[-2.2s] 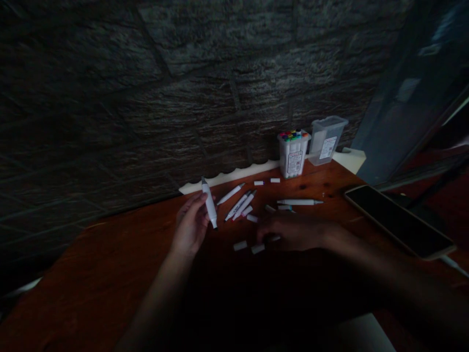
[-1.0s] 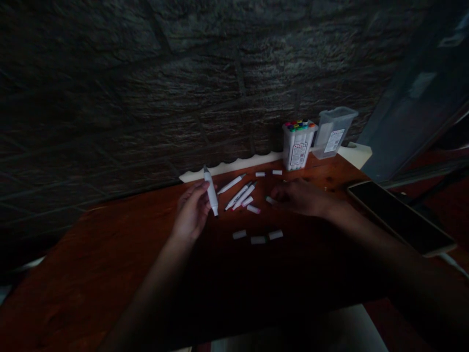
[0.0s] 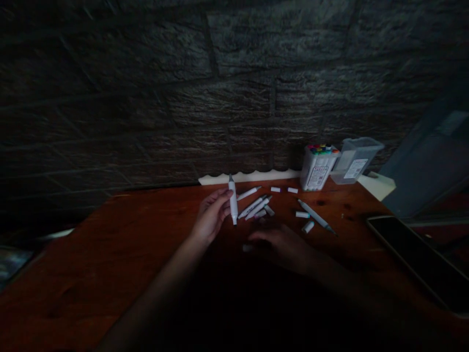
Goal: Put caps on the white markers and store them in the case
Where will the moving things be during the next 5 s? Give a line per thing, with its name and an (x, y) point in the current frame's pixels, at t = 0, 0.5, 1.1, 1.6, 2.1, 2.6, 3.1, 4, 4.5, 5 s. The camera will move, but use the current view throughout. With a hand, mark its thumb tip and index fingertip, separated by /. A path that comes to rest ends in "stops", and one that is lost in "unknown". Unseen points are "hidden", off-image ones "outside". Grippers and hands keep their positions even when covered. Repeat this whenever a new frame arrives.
white cap with orange end: (248, 247) (258, 232) (257, 238) stops
white cap with orange end: hidden hidden hidden (279, 240) (263, 242) stops
white cap with green end: (270, 256) (270, 256) (270, 256) (270, 256) (270, 256) (274, 255) (271, 266) (264, 293) (262, 285) (260, 279)
white cap with green end: (269, 210) (269, 210) (269, 210) (269, 210) (269, 210) (269, 210) (272, 211) (272, 286) (269, 280) (267, 275)
right hand: (250, 251)/(248, 247) (260, 237)/(254, 226) (261, 238)/(257, 236) (286, 249)/(273, 241) (270, 241)/(262, 231) (281, 263)/(272, 256) (267, 213)/(269, 215) (274, 302)/(259, 294) (266, 290)/(253, 283) (265, 294)/(252, 285)

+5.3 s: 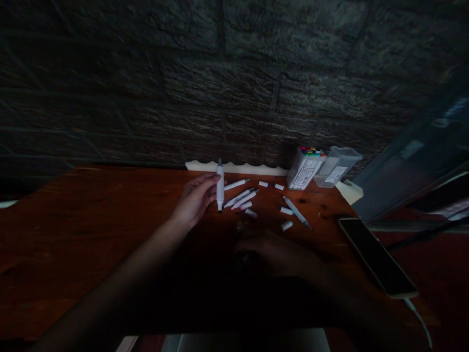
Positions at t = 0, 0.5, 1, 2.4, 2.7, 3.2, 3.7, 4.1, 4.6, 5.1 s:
white cap with pink end: (246, 205) (246, 205) (246, 205) (263, 199) (264, 196) (262, 192) (256, 202) (254, 203) (254, 203) (253, 207)
white cap with pink end: (251, 213) (251, 213) (249, 210) (256, 216) (256, 216) (256, 216) (256, 216) (254, 213) (262, 199) (257, 203)
right hand: (246, 270)/(231, 262) (245, 268)/(232, 260) (255, 214)/(250, 204) (261, 203)/(256, 196) (267, 195)/(262, 191) (261, 194)/(261, 188) (257, 205)/(254, 204) (257, 212)/(257, 210) (262, 205)/(261, 198) (257, 209)/(253, 202)

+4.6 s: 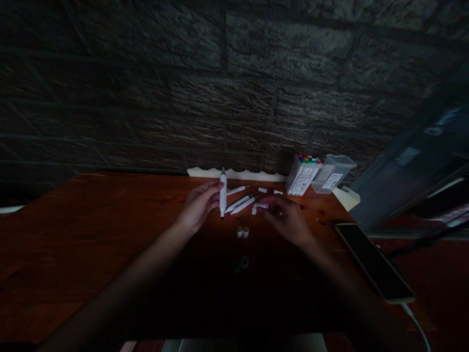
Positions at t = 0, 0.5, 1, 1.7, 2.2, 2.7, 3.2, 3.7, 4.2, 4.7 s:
white uncapped marker: (223, 194) (225, 194) (228, 195) (237, 207) (235, 204) (235, 205) (235, 205) (235, 205) (235, 204) (233, 201)
left hand: (224, 186)/(224, 184) (226, 187)/(225, 185) (230, 191)/(230, 189) (240, 200)/(241, 197) (238, 199)/(238, 195) (238, 199)/(238, 195) (239, 200)/(239, 197) (238, 199)/(238, 197) stops
right hand: (262, 210)/(260, 204) (256, 215)/(253, 208) (254, 214)/(250, 213) (253, 214)/(248, 212) (262, 211)/(257, 204) (261, 217)/(254, 216) (257, 224)/(251, 225) (258, 222)/(256, 228) (258, 222)/(260, 230) (256, 229)/(256, 229)

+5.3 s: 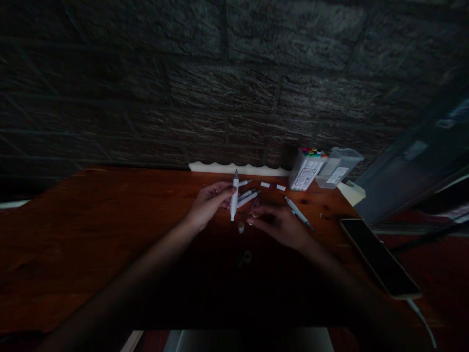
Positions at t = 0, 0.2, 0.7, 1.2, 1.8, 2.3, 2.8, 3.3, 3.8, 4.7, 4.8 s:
white uncapped marker: (234, 196) (235, 197) (234, 199) (234, 196) (234, 199) (236, 199) (238, 206) (242, 211) (241, 208) (238, 205) (237, 203)
white cap with orange end: (241, 228) (241, 228) (241, 231) (244, 226) (243, 234) (242, 236) stops
white cap with orange end: (251, 219) (250, 223) (247, 230) (250, 224) (250, 232) (249, 235) stops
left hand: (236, 191)/(237, 189) (237, 191)/(238, 189) (237, 191)/(238, 189) (237, 192)/(239, 190) (237, 192)/(238, 190) (238, 193)/(239, 191) (243, 202)/(243, 198) (246, 207)/(250, 204) (244, 205)/(246, 201) (241, 200)/(242, 196) (242, 200)/(242, 196)
right hand: (251, 224)/(247, 221) (248, 228)/(244, 223) (241, 236)/(238, 232) (245, 233)/(242, 228) (245, 238)/(240, 237) (245, 242)/(240, 238) (244, 243)/(238, 240) (245, 244)/(238, 241) (246, 243)/(239, 236) (248, 246)/(240, 233) (249, 246)/(241, 232)

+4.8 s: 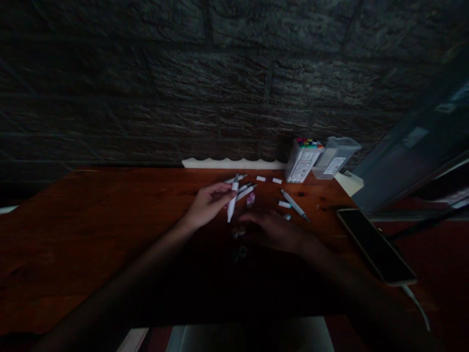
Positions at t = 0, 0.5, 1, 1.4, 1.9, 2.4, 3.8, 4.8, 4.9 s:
white cap with blue end: (284, 204) hidden hidden hidden hidden hidden (281, 201) (277, 216) (277, 216)
white cap with blue end: (287, 217) (285, 221) (283, 224) (283, 229) (288, 235) (288, 235) hidden hidden (287, 205)
right hand: (245, 242)/(237, 229) (267, 225)/(266, 229) (277, 216)/(273, 220) (274, 218)/(274, 220) (273, 218)/(274, 220) (274, 215)/(274, 217) (281, 209)/(277, 204) (282, 209)/(276, 207) (284, 207)/(278, 202)

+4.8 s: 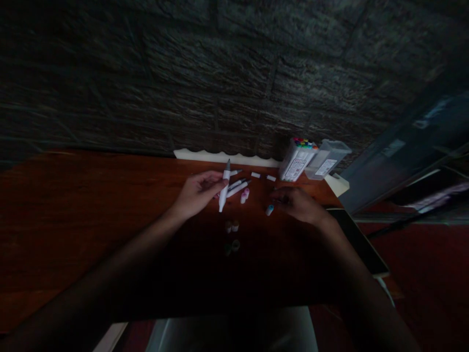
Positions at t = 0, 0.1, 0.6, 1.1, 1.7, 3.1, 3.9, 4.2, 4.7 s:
white uncapped marker: (224, 187) (225, 188) (224, 186) (226, 189) (228, 192) (243, 220) (243, 220) (243, 220) (244, 201)
white cap with blue end: hidden (281, 200) (282, 201) (280, 208) (279, 208) (277, 210) (277, 212) hidden hidden
left hand: (228, 186)/(228, 180) (228, 185)/(227, 180) (228, 185)/(228, 180) (228, 186)/(228, 181) (231, 190)/(232, 185) (239, 205)/(243, 202) (242, 212)/(244, 209) stops
right hand: (275, 205)/(269, 202) (277, 202)/(272, 197) (283, 209)/(275, 206) (278, 216)/(270, 209) (272, 218)/(268, 212) (266, 217)/(262, 214) (265, 220)/(262, 207) (256, 217)/(250, 213) (256, 205)/(252, 193)

